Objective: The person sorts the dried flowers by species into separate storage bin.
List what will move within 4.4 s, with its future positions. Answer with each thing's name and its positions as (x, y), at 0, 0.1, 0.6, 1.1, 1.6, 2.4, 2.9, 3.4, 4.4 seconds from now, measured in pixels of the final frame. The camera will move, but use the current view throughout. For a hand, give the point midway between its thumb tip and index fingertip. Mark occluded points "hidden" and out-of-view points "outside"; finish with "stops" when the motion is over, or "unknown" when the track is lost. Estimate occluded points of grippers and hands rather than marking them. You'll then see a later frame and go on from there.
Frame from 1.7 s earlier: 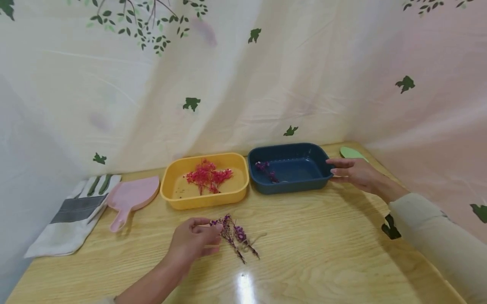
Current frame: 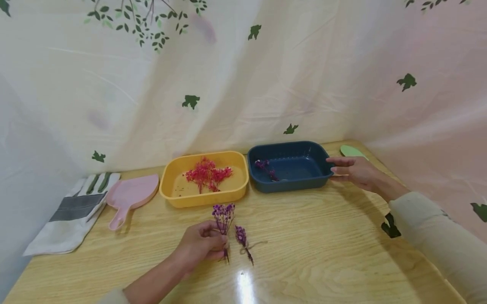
branching purple dried flower bunch: (224, 220) (224, 220) (238, 212) (262, 178) (270, 159) (264, 153) (271, 164) stops
left hand: (227, 235) (228, 234) (243, 225) (266, 195) (278, 172) (274, 162) (269, 161) (253, 194) (243, 245)

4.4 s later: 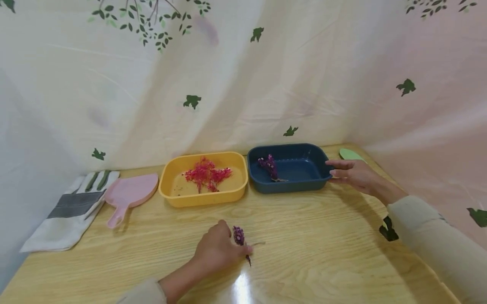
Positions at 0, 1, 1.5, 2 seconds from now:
slim purple dried flower bunch with twine: (240, 240) (248, 221) (262, 185) (268, 161)
left hand: (241, 245) (251, 229) (268, 192) (272, 165)

